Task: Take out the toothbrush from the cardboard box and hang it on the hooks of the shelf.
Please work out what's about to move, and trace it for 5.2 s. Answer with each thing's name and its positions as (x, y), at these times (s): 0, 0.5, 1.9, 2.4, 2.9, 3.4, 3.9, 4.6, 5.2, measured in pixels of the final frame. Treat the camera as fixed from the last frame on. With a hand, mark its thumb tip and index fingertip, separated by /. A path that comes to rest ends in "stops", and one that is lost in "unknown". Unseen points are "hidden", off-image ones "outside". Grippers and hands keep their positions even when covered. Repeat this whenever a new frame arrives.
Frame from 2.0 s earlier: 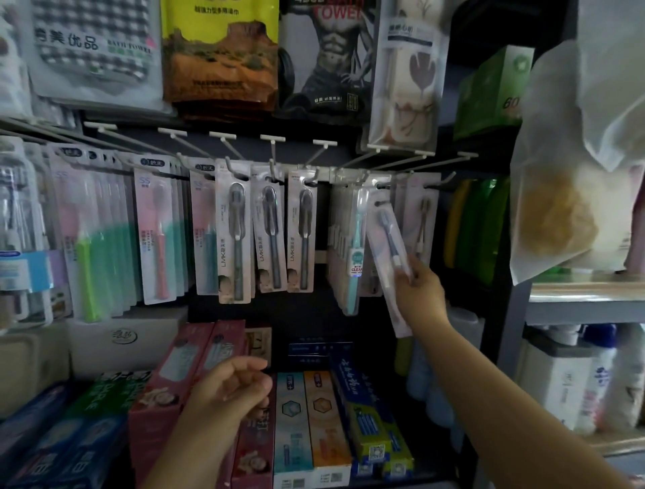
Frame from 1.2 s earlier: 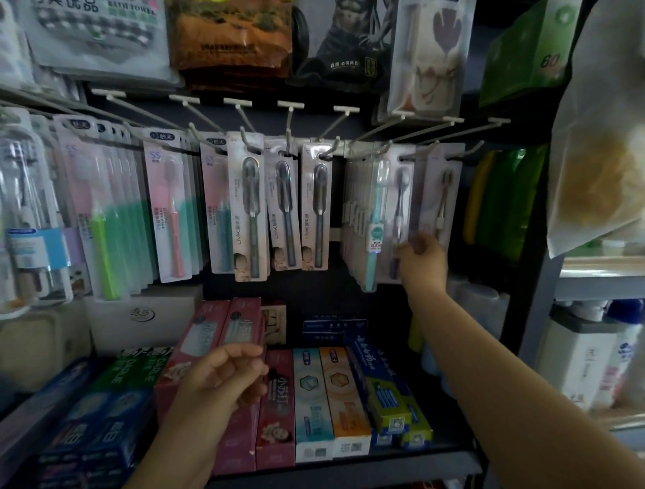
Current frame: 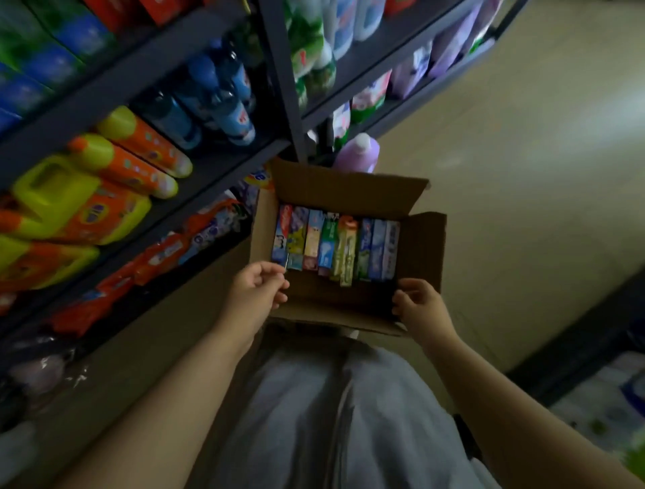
yellow pack with green panda toothbrush: (349, 252) (349, 252) (348, 249) (373, 249) (369, 246) (368, 245) (376, 250) stops
left hand: (279, 275)/(286, 271) (319, 267)/(321, 265) (338, 269)/(334, 272) (341, 270)/(331, 268) (349, 276)/(333, 271) (343, 278)/(332, 271) (339, 276)/(334, 272) (353, 277)/(341, 273) (346, 275)/(348, 273)
right hand: (396, 291)/(397, 281) (355, 277)/(362, 279) (341, 276)/(341, 276) (370, 279)/(371, 275) (355, 271)/(365, 269) (356, 269)/(365, 266) (367, 274)/(371, 271) (371, 276)/(376, 273) (363, 277)/(369, 270)

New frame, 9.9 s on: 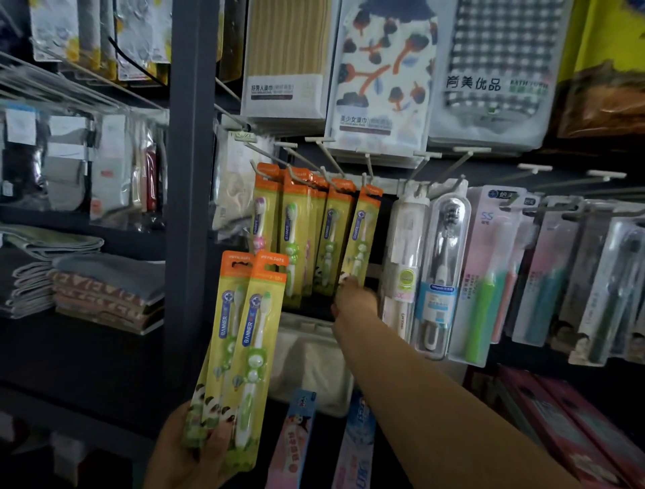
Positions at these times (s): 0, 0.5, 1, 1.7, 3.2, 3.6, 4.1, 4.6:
yellow pack with green panda toothbrush: (288, 356) (308, 379) (333, 339) (341, 251) (347, 219) hidden hidden hidden
yellow pack with green panda toothbrush: (257, 339) (272, 360) (300, 331) (261, 298) (314, 297) (348, 256) (353, 247) (338, 240)
yellow pack with green panda toothbrush: hidden hidden hidden (225, 344) (284, 299) (270, 295) (264, 296) (284, 286)

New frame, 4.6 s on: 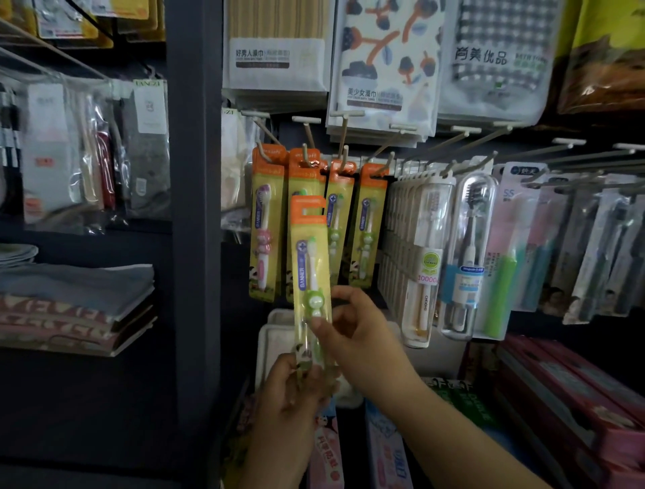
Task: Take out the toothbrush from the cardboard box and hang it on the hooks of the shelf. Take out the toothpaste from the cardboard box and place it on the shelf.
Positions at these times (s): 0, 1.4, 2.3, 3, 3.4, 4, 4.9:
yellow pack with green panda toothbrush: (311, 284) (365, 233) (367, 218) (365, 247) (365, 247) hidden hidden
left hand: (319, 359)/(325, 353) (281, 412)/(284, 409) (266, 403)/(267, 396) (273, 393)/(274, 392) outside outside outside
right hand: (309, 314)/(319, 294) (359, 346)/(362, 336) (349, 224)/(370, 228) (349, 278)/(379, 242) outside outside unknown

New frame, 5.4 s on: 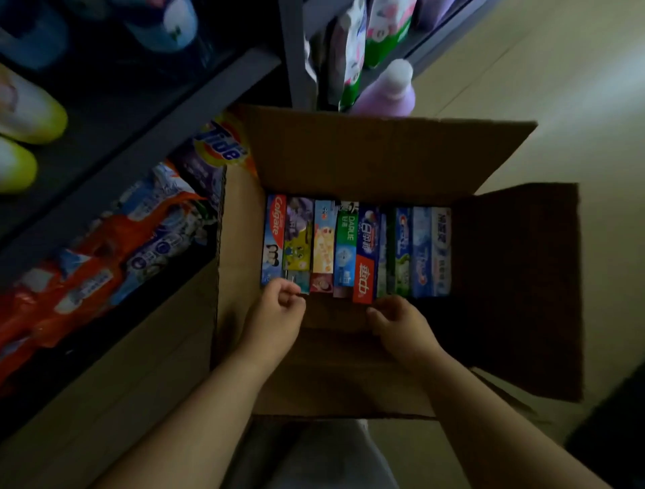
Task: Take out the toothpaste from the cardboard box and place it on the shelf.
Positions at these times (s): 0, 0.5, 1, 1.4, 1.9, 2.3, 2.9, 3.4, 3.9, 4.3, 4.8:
pair of blue and yellow toothpaste boxes: (324, 237) (324, 237) (324, 237) (323, 237) (320, 257) (319, 266) (316, 269) (319, 270) (272, 272) (261, 274) (263, 274)
left hand: (300, 295)/(304, 290) (294, 294)/(294, 284) (305, 273)/(302, 261) (292, 281)/(289, 270) (289, 287)/(285, 278) (287, 289)/(284, 280) (291, 291)/(289, 284) (304, 295)/(293, 282) (282, 278)/(283, 275) (271, 286)/(276, 274) (272, 286)/(276, 273)
right hand: (369, 306)/(374, 296) (369, 308)/(375, 298) (330, 241)/(345, 219) (312, 232)/(333, 198) (308, 252)/(332, 216) (308, 263)/(325, 206) (304, 264)/(327, 206) (308, 262)/(331, 211) (299, 223)/(311, 217) (289, 251)/(298, 233) (289, 240)/(302, 232)

